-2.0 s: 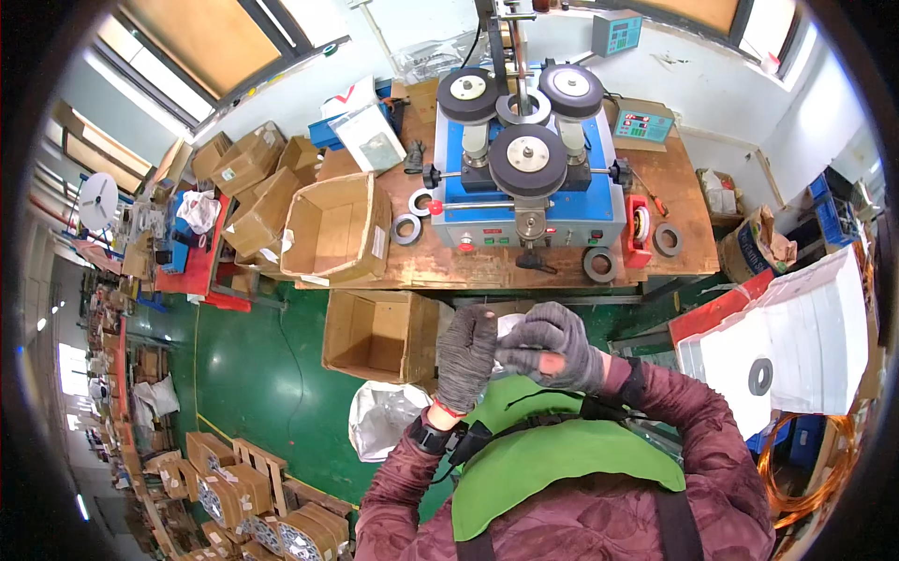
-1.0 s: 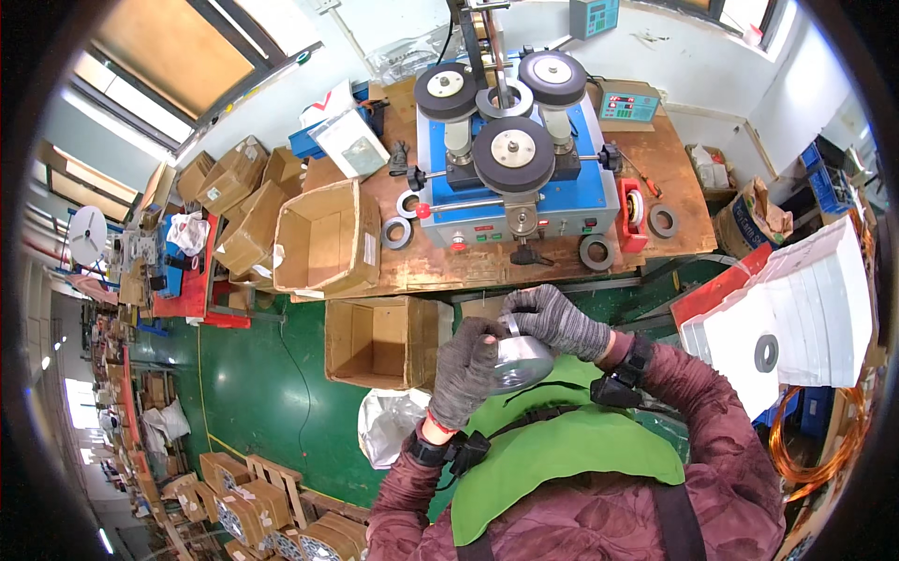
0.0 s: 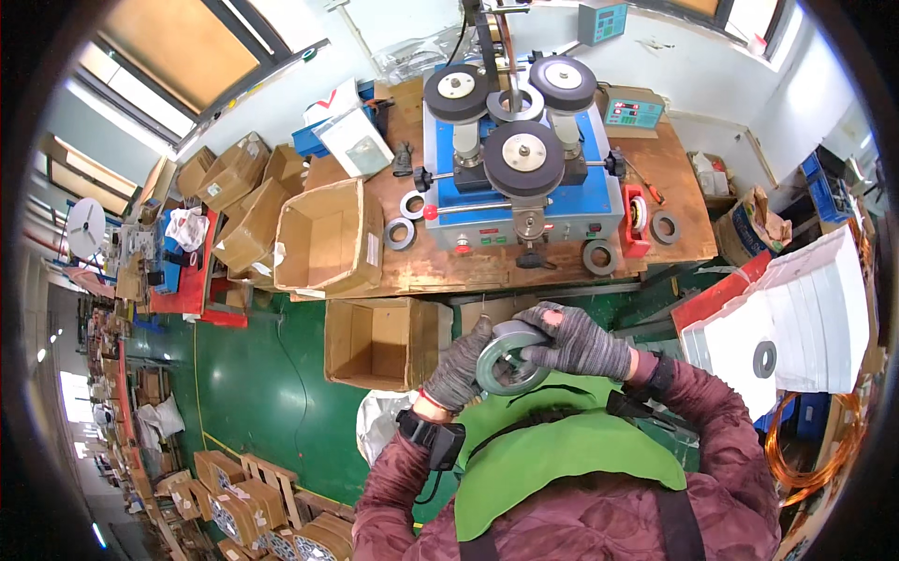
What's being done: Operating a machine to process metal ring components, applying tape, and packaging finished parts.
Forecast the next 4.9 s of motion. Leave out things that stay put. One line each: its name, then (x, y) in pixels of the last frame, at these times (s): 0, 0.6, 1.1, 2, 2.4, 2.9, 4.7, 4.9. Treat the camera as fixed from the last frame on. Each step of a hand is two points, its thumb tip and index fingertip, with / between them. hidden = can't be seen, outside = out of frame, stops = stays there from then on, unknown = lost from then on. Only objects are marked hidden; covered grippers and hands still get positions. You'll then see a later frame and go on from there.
shiny wrapped metal ring: (511, 359) (509, 343) (521, 369) (519, 380) (517, 370) (513, 372) (506, 357) (504, 358)
left hand: (481, 325)/(505, 337) (491, 325)/(486, 324) (496, 338)/(501, 346) (494, 349)/(493, 358) (480, 328)/(503, 352) (491, 329)/(512, 339) (482, 330)/(479, 328) (483, 340)/(483, 319)
right hand: (529, 359)/(522, 323) (520, 364)/(502, 354) (520, 294)/(515, 281) (574, 300)/(576, 322) (538, 372)/(535, 340) (534, 378)/(511, 375) (529, 364)/(527, 339) (527, 365)/(526, 329)

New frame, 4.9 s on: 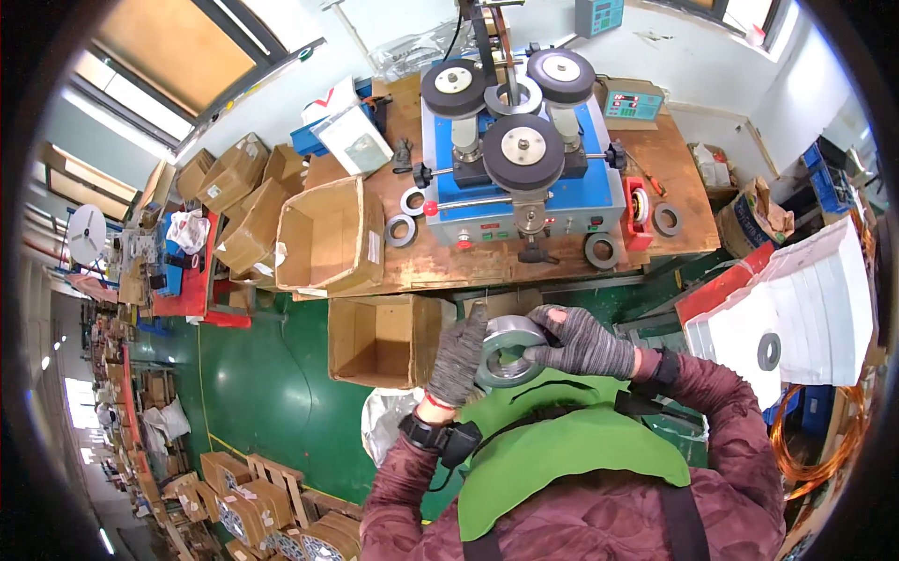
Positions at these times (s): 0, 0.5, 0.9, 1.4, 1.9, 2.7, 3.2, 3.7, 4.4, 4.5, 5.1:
shiny wrapped metal ring: (510, 352) (508, 357) (502, 340) (524, 364) (521, 359) (521, 355) (520, 354) (529, 364) (518, 351) stops
left hand: (488, 335)/(488, 313) (505, 340)/(505, 301) (483, 320)/(483, 313) (502, 354)/(509, 317) (496, 333)/(493, 334) (513, 334)/(514, 326) (492, 332)/(489, 331) (506, 336)/(508, 337) (491, 318)/(510, 324) (495, 315)/(517, 327) (515, 332)/(511, 323)
right hand: (532, 359)/(532, 324) (531, 358)/(508, 354) (530, 352)/(511, 345) (515, 304)/(516, 301) (538, 328)/(535, 339) (543, 361)/(520, 357) (536, 336)/(524, 322) (526, 332)/(518, 336) (537, 360)/(539, 331) (538, 351)/(537, 316) (533, 355)/(527, 341)

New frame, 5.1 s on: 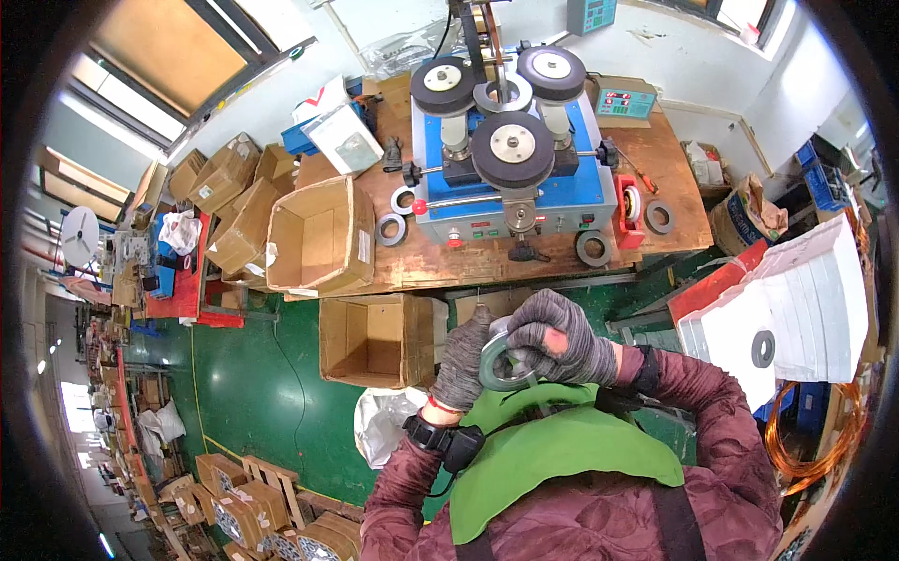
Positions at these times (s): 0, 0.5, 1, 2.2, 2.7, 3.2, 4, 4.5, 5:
shiny wrapped metal ring: (508, 356) (514, 364) (510, 348) (492, 358) (431, 426) (407, 461) (413, 474) (490, 395) (541, 334)
small dark snips: (539, 257) (539, 257) (539, 257) hidden hidden (394, 452) (440, 368) (573, 253) (531, 252)
left hand: (503, 333)/(499, 323) (494, 353)/(492, 323) (469, 327)/(467, 319) (486, 365)/(492, 360) (418, 436)/(422, 425) (405, 465)/(412, 460) (406, 479)/(411, 466) (480, 401)/(489, 387) (528, 339)/(530, 331)
right hand: (521, 356)/(515, 342) (520, 323)/(519, 317) (522, 316)/(520, 319) (502, 344)/(502, 346) (555, 250)/(555, 248) (409, 450)/(418, 449) (457, 364)/(459, 361) (586, 254)/(589, 248) (632, 242)/(639, 237)

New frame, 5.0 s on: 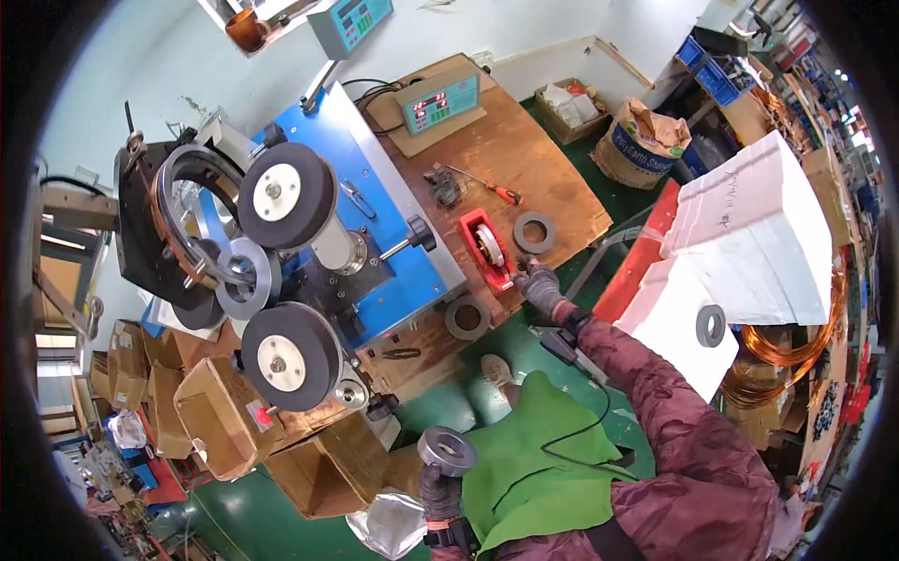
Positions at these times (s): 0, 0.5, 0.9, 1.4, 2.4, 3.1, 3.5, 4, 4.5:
shiny wrapped metal ring: (447, 450) (439, 465) (443, 461) (441, 462) (435, 459) (428, 470) (450, 451) (455, 442) (448, 402)
left hand: (434, 471)/(437, 445) (428, 481)/(430, 457) (429, 479)/(432, 457) (427, 477)/(430, 457) (438, 466)/(445, 453) (432, 485)/(431, 457) (459, 483)/(438, 457) (441, 480)/(434, 474) (465, 481)/(448, 461)
right hand: (511, 277)/(518, 263) (506, 292)/(511, 288) (510, 301)/(509, 302) (508, 295)/(512, 301) (458, 478)/(465, 460) (458, 466)/(434, 440) (444, 452)/(422, 408) (441, 433)/(432, 401) (456, 387)/(452, 365)

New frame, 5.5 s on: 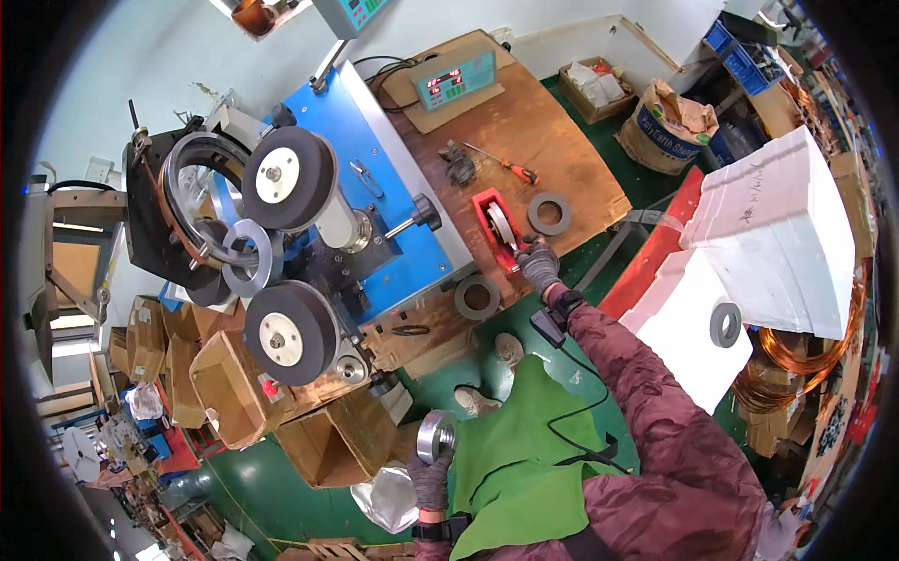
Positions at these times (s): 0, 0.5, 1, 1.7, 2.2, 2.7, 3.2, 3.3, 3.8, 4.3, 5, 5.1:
shiny wrapped metal ring: (437, 436) (445, 434) (446, 437) (458, 437) (388, 447) (229, 390) hidden hidden hidden hidden hidden hidden
dark grey metal ring: (725, 324) (725, 324) (725, 324) (725, 324) (725, 324) (725, 324) (725, 324) (725, 324) (725, 324) (728, 322) (698, 328) (697, 329)
left hand: (451, 445)/(436, 436) (457, 444)/(447, 437) (461, 446)/(447, 440) (465, 451)/(449, 437) (411, 455)/(396, 435) (240, 400)/(243, 390) (268, 349)/(265, 342) (263, 350)/(264, 347) (247, 377)/(247, 371) (356, 440)/(362, 436) (417, 445)/(420, 443) (419, 444)/(421, 442)
right hand: (517, 253)/(527, 242) (519, 262)/(537, 254) (558, 282)/(567, 265) (483, 417)/(464, 382) (396, 441)/(365, 439) (406, 421)/(389, 392) (546, 426)/(565, 411) (538, 426)/(556, 411) (542, 383)/(551, 365) (699, 312)/(710, 305) (679, 339)/(698, 322) (679, 339)/(698, 322)

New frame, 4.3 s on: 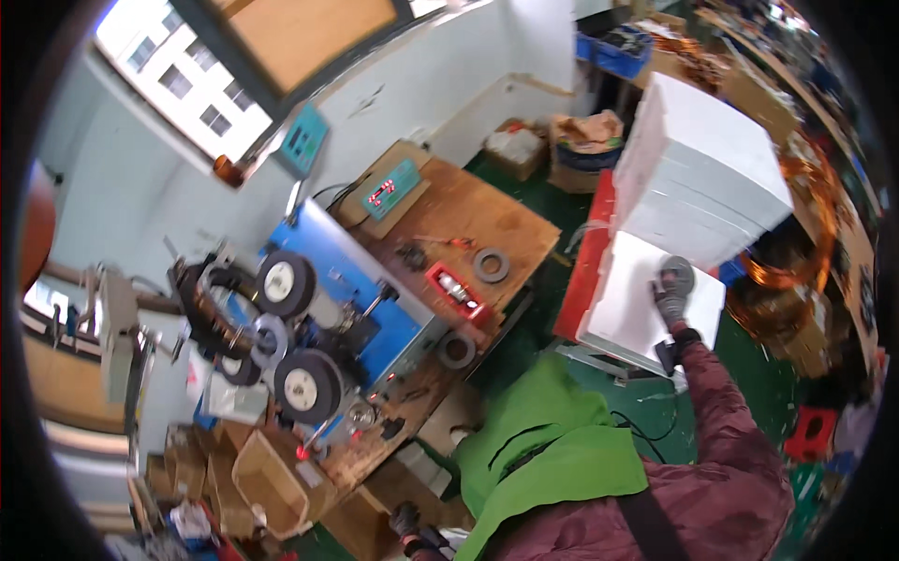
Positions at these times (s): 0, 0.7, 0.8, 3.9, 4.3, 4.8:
dark grey metal ring: (676, 275) (652, 295) (651, 296) (649, 304) stops
left hand: (399, 510)/(404, 506) (457, 501)/(460, 501) (458, 500)/(460, 499) (360, 435)/(359, 417) (428, 384)/(455, 372) (461, 388)/(472, 385)
right hand: (648, 283)/(657, 273) (643, 315)/(653, 292) (642, 314)/(651, 292) (484, 290)/(478, 308) (459, 315)/(459, 332) (467, 309)/(470, 324)

